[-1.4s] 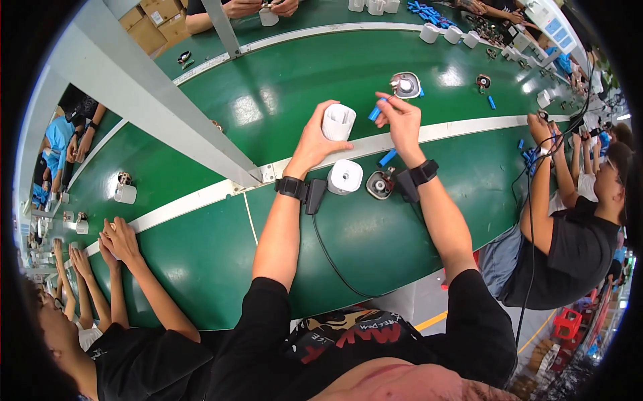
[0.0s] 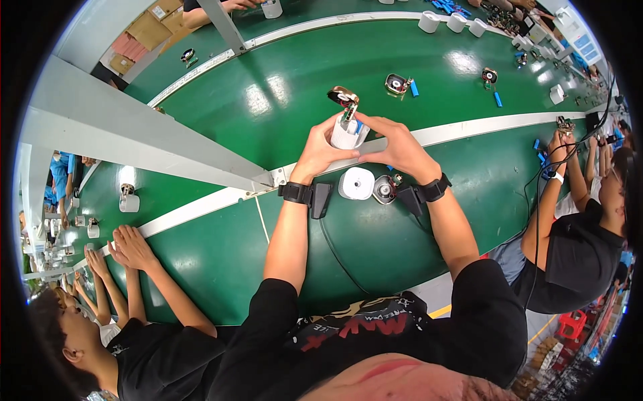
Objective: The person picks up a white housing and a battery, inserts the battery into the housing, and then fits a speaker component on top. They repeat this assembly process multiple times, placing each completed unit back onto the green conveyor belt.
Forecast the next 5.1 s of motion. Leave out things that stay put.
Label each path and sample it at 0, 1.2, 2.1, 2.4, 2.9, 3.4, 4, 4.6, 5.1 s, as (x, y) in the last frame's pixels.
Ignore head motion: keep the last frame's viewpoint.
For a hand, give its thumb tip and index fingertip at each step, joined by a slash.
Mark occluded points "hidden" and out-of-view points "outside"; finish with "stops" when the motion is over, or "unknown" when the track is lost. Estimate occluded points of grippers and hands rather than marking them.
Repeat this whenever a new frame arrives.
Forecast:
white plastic housing: (348, 133) (290, 119) (258, 134) stops
white plastic housing: (357, 184) (357, 184) (360, 184) (356, 179) (333, 118) (351, 121) (352, 124) (342, 124) (331, 122)
speaker with wired blue battery: (345, 101) (312, 99) (221, 136) stops
speaker with wired blue battery: (399, 85) (399, 85) (385, 89) (388, 94) (406, 96) (423, 102) (400, 109) (382, 117) (359, 115)
speaker with wired blue battery: (386, 187) (390, 189) (373, 192) stops
left hand: (361, 154)/(353, 111) (307, 131)/(264, 109) (351, 208)/(377, 171) (345, 201)/(367, 169) (341, 136)/(328, 103) (358, 144)/(347, 101) (361, 143)/(342, 106) (354, 132)/(334, 108) (348, 128)/(322, 112)
right hand: (363, 154)/(357, 119) (394, 178)/(378, 163) (387, 102)/(386, 102) (399, 96)/(390, 93) (385, 94)/(378, 88) (382, 98)/(383, 89) (369, 106)/(373, 104) (358, 117)/(365, 115) (347, 138)/(348, 112)

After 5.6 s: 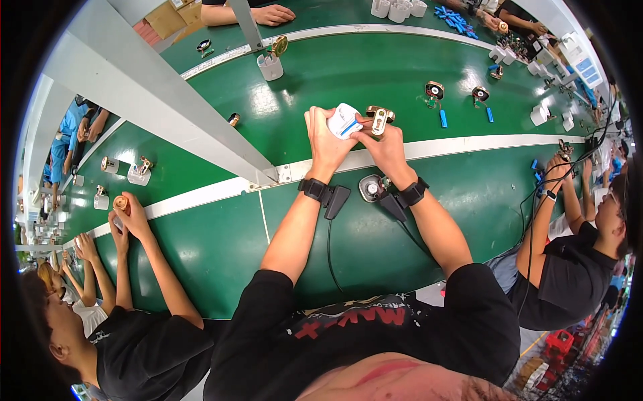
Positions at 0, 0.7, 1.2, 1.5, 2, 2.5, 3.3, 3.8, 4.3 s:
white plastic housing: (344, 121) (309, 112) (279, 121) stops
speaker with wired blue battery: (379, 118) (330, 112) (329, 119) (328, 126) stops
speaker with wired blue battery: (434, 93) (434, 93) (402, 159) (386, 193) stops
speaker with wired blue battery: (480, 95) (480, 95) (480, 95) (480, 95) (472, 99) (427, 168) (413, 173) stops
speaker with wired blue battery: hidden hidden hidden (517, 112) (517, 112) (517, 112) (494, 106) (459, 130) (431, 161)
left hand: (357, 129)/(332, 113) (320, 122)/(281, 99) (341, 122)/(317, 85) (348, 123)/(335, 97) (350, 123)/(348, 112) (345, 127)/(345, 119) (335, 128)/(334, 122) (336, 123)/(335, 118) (338, 122)/(337, 117)
right hand: (352, 135)/(356, 117) (429, 118)/(437, 108) (427, 165)/(420, 157) (457, 125)/(461, 117) (462, 119)/(467, 112) (446, 161)/(435, 151) (496, 126)/(499, 121) (453, 141)/(453, 137) (438, 168)/(432, 171)

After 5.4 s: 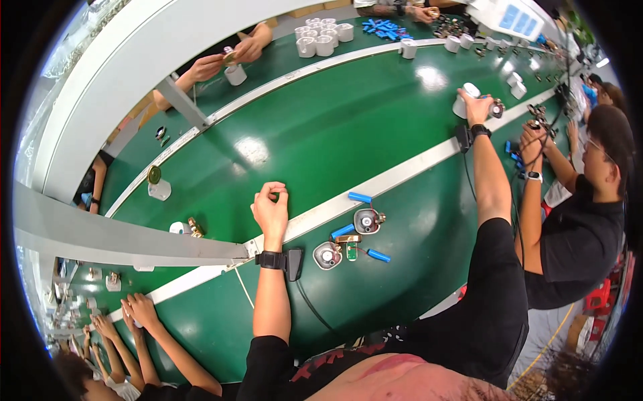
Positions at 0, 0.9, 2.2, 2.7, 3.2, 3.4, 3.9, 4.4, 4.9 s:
white plastic housing: (463, 105) (446, 95) (257, 196) (269, 188) (283, 171) (292, 171) (304, 175) (305, 176) (297, 177)
white plastic housing: (470, 92) (451, 111) (303, 213) stops
speaker with wired blue battery: (495, 108) (443, 80) (255, 183) (329, 152) (350, 138) (346, 141) (343, 152) (336, 165) (285, 167)
left hand: (283, 189)/(282, 185) (283, 187)/(282, 185) (289, 194)/(272, 164) (290, 186)/(267, 165) (304, 176)/(286, 148) (313, 176)/(296, 145) (330, 181)/(315, 147) (332, 182)/(318, 144) (320, 175)/(305, 137)
right hand: (460, 89)/(487, 95) (445, 86)/(461, 86) (287, 181)/(297, 169) (344, 130)/(334, 131) (332, 137)/(328, 133) (333, 135)/(325, 133) (331, 146)/(331, 135) (331, 148)/(333, 134) (326, 186)/(316, 145)

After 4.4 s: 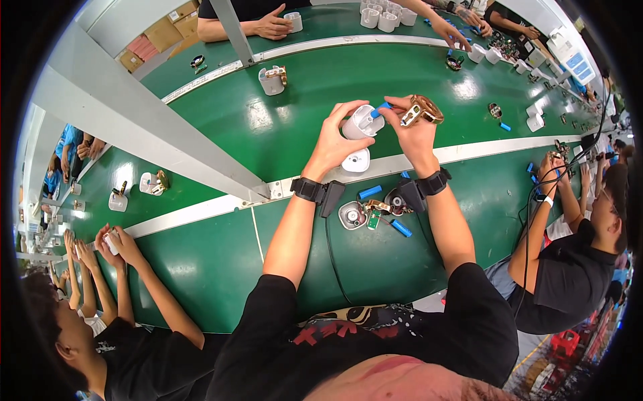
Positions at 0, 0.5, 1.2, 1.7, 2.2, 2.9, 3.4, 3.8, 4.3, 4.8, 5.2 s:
white plastic housing: (363, 122) (359, 119) (307, 106) (256, 133) stops
white plastic housing: (355, 161) (355, 161) (355, 161) (378, 122) (363, 125) (361, 126) (355, 132) stops
speaker with wired blue battery: (420, 111) (381, 95) (330, 105) (341, 113) stops
speaker with wired blue battery: (495, 111) (495, 111) (495, 111) (495, 111) (484, 116) (443, 108) (408, 108) (382, 116) (410, 110) (407, 113) (387, 119)
left hand: (371, 143)/(367, 104) (364, 131)/(358, 93) (322, 115)/(296, 92) (368, 146)/(363, 101) (363, 140)/(349, 109) (363, 144)/(355, 112) (367, 147)/(354, 117) (365, 149)/(356, 122) (373, 152)/(359, 122) (368, 146)/(357, 113) (369, 145)/(357, 116)
right hand: (380, 110)/(385, 99) (367, 144)/(369, 102) (359, 155)/(356, 116) (373, 120)/(384, 112) (490, 128)/(496, 125) (439, 103)/(433, 101) (404, 105)/(387, 98) (397, 109)/(380, 103) (384, 116)/(382, 111) (382, 120)/(382, 117) (374, 131)/(379, 122)

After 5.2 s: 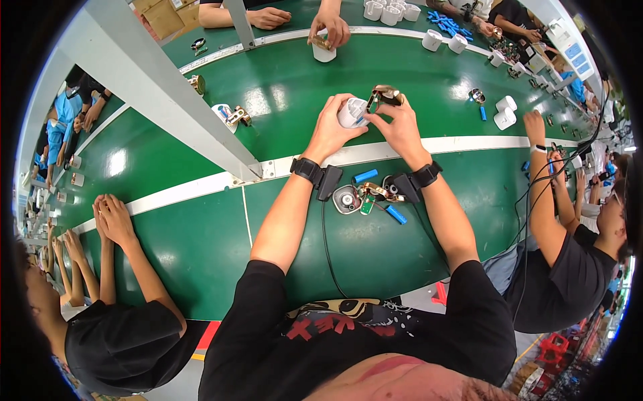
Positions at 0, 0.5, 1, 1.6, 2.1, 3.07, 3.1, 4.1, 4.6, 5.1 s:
white plastic housing: (353, 113) (355, 113) (358, 116) (320, 98) (314, 99) (263, 115) stops
white plastic housing: (504, 119) (504, 119) (504, 119) (504, 119) (504, 119) (427, 101) (424, 103) (374, 123) (371, 120) (374, 114)
speaker with wired blue battery: (386, 98) (382, 104) (385, 103) (349, 101) (343, 103) (317, 108) stops
speaker with wired blue battery: (476, 97) (476, 97) (476, 97) (471, 96) (464, 106) (431, 120) (427, 123) (420, 113) (406, 118) (404, 110)
left hand: (365, 129)/(354, 99) (367, 126)/(354, 100) (368, 131)/(354, 103) (329, 106)/(302, 88) (325, 112)/(286, 83) (350, 108)/(315, 79) (357, 114)/(332, 80) (376, 141)/(359, 117) (376, 135)/(359, 114) (380, 117)/(365, 103)
right hand: (371, 115)/(376, 106) (360, 138)/(365, 106) (362, 137)/(365, 114) (465, 104)/(472, 97) (465, 105)/(463, 106) (438, 92)/(427, 93) (428, 93)/(418, 94) (385, 109)/(385, 101) (375, 121)/(380, 113) (366, 144)/(370, 105)

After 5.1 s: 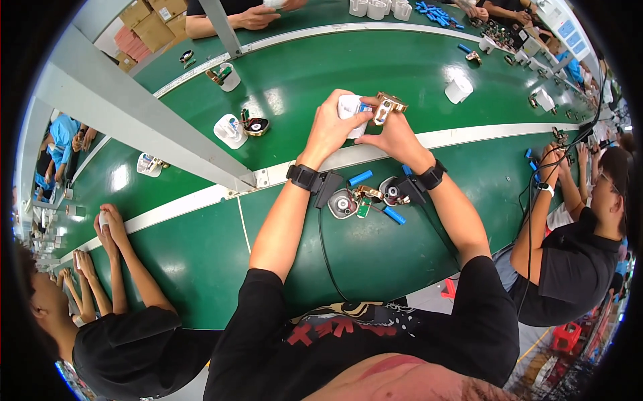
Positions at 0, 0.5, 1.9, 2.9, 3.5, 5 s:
white plastic housing: (353, 114) (329, 109) (243, 128) stops
white plastic housing: (458, 89) (458, 89) (458, 89) (380, 105) (341, 94) (375, 106)
speaker with wired blue battery: (343, 203) (343, 203) (437, 80) (404, 91) (423, 84) (435, 94)
speaker with wired blue battery: (387, 106) (359, 105) hidden (266, 121) stops
left hand: (369, 116)/(353, 102) (347, 112)/(329, 95) (288, 91)/(275, 82) (365, 114)/(355, 85) (338, 91)/(334, 83) (376, 126)/(356, 95)
right hand: (357, 144)/(359, 103) (385, 144)/(377, 121) (433, 86)/(423, 81) (392, 99)/(398, 103) (406, 89)/(398, 82) (400, 97)/(401, 90)

